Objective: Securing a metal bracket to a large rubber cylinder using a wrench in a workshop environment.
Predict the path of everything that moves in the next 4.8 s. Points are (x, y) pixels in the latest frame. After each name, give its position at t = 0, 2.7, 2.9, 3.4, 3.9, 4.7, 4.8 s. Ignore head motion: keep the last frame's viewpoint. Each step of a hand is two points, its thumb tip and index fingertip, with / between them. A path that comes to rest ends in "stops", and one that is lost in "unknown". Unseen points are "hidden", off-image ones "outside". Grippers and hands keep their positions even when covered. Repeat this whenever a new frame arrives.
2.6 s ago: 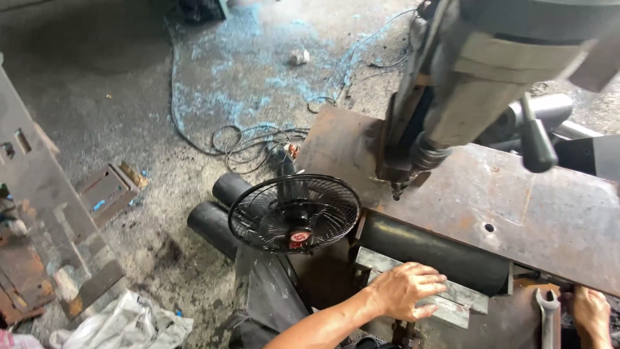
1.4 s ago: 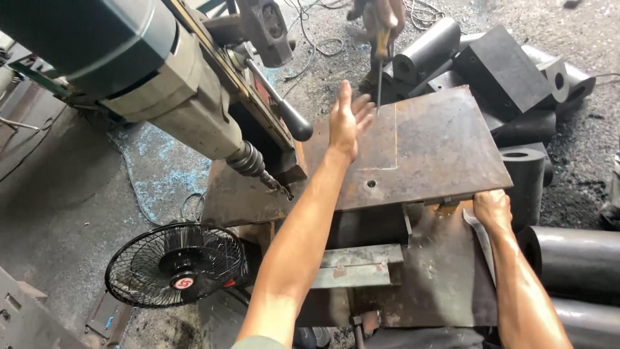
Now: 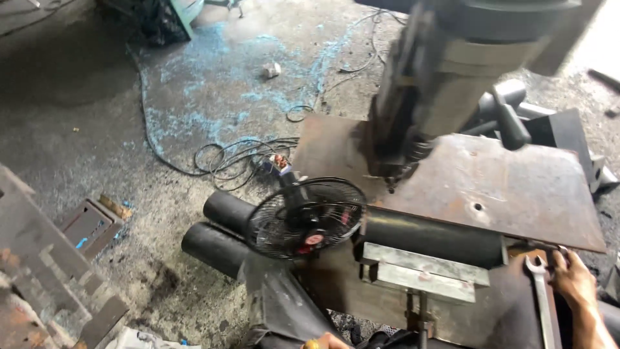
silver combination wrench: (544, 310) (544, 310) (544, 310) (544, 310) (544, 310) outside outside
dark steel clamp screw: (422, 315) (422, 315) (422, 315) outside outside outside outside
right hand: (553, 249)/(554, 252) (538, 282)/(523, 282) (533, 325)/(520, 321) outside outside outside outside

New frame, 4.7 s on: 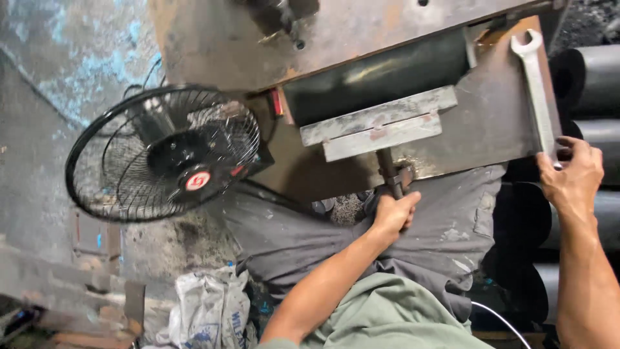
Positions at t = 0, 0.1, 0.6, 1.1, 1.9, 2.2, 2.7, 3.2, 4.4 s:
silver combination wrench: (540, 102) (553, 114) (570, 105) (577, 83) outside outside outside (590, 67) (619, 68)
dark steel clamp screw: (391, 177) (394, 179) (389, 195) stops
threaded hex-head bolt: (491, 9) (491, 9) (491, 9) (499, 30) (516, 22) (519, 19) (518, 15) (504, 25) (519, 17)
left hand: (419, 195)/(410, 203) (410, 200)/(391, 190) (459, 89)/(473, 59) (457, 80)/(464, 66) (454, 81)/(460, 69) (455, 80)/(460, 67) (454, 79)/(458, 67) stops
right hand: (545, 156)/(566, 146) (547, 167)/(565, 161) (533, 161)/(540, 161) (553, 142)/(561, 142) outside outside outside/(607, 99) (589, 128)/(581, 112) outside/(583, 124)

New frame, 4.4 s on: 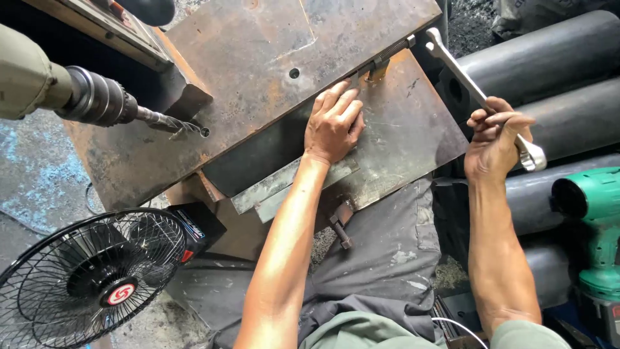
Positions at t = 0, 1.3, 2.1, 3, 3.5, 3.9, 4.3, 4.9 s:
silver combination wrench: (477, 93) (454, 95) (467, 89) (450, 94) (454, 29) (462, 83) (465, 87) (447, 93)
right hand: (531, 122)/(493, 124) (508, 108)/(473, 121) (524, 97)/(484, 114) (503, 113)/(474, 131) outside/(451, 16) (508, 79)/(474, 103) (525, 106)/(485, 121) (491, 108)/(463, 118)

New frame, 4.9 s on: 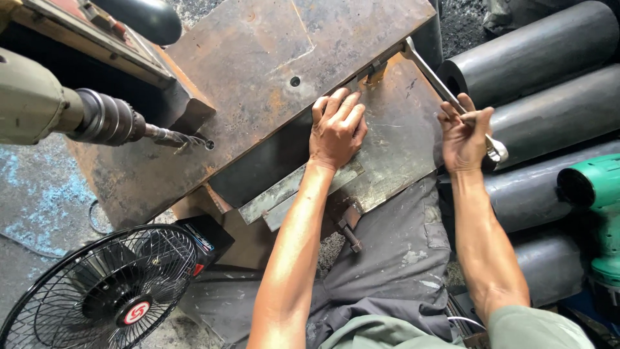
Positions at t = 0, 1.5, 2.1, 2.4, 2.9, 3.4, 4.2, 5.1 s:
silver combination wrench: (449, 97) (448, 94) (464, 44) (454, 21) (465, 84) (468, 88) (467, 23) (464, 87)
threaded hex-head bolt: (393, 53) (389, 52) (385, 43) (384, 55) (385, 51) (389, 50) (386, 53) (390, 49)
right hand: (495, 110)/(466, 121) (493, 110)/(464, 114) (492, 22)/(461, 50) outside/(460, 18) (524, 85)/(485, 107) (525, 98)/(485, 115) (489, 4)/(471, 30) (518, 97)/(482, 114)

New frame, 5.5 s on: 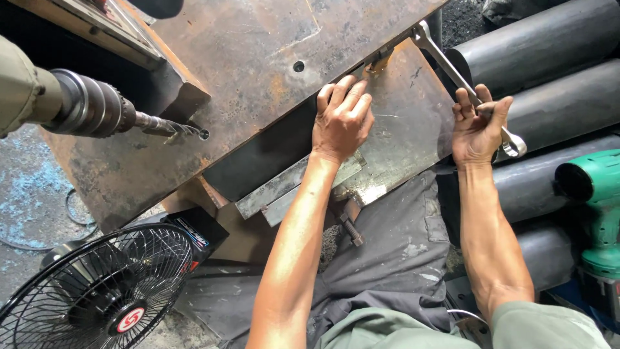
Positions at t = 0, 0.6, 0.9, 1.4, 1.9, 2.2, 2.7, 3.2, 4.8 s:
silver combination wrench: (465, 87) (479, 15) (506, 52) (474, 83) (450, 88) (484, 48) (503, 53) (466, 77) (517, 41)
right hand: (511, 100)/(484, 111) outside/(490, 4) (547, 39)/(507, 69) (533, 94)/(497, 109) (497, 101)/(473, 116) (510, 23)/(479, 60) (551, 46)/(518, 83) (522, 91)/(489, 109) (582, 41)/(543, 67)

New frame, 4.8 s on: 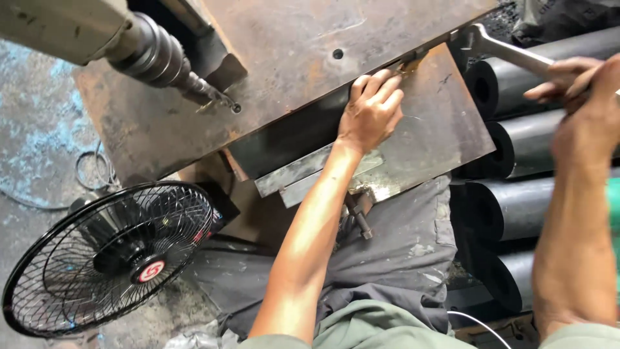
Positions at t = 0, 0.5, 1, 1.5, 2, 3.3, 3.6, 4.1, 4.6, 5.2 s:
silver combination wrench: (547, 68) (491, 112) (493, 104) (527, 73) (552, 93) (499, 250) (491, 244) (482, 219) (494, 212) (483, 239)
dark steel clamp screw: (359, 218) (359, 218) (359, 218) (359, 218) (359, 218) (371, 196) (373, 200) (372, 194) (367, 190) (372, 193)
left hand: (399, 107)/(398, 94) (400, 108)/(401, 98) (399, 106)/(399, 96) (399, 107)/(398, 96) (390, 142)/(393, 126) (374, 206)/(400, 204) (366, 202)/(399, 202) (368, 202)/(399, 203) (356, 198)/(398, 201) (363, 198)/(403, 202)
right hand: (612, 76)/(568, 96) (540, 128)/(506, 137) (544, 125)/(510, 135) (566, 49)/(528, 84) (594, 102)/(564, 133) (563, 248)/(532, 263) (532, 239)/(506, 247) (524, 199)/(499, 214) (574, 205)/(536, 215) (517, 244)/(498, 245)

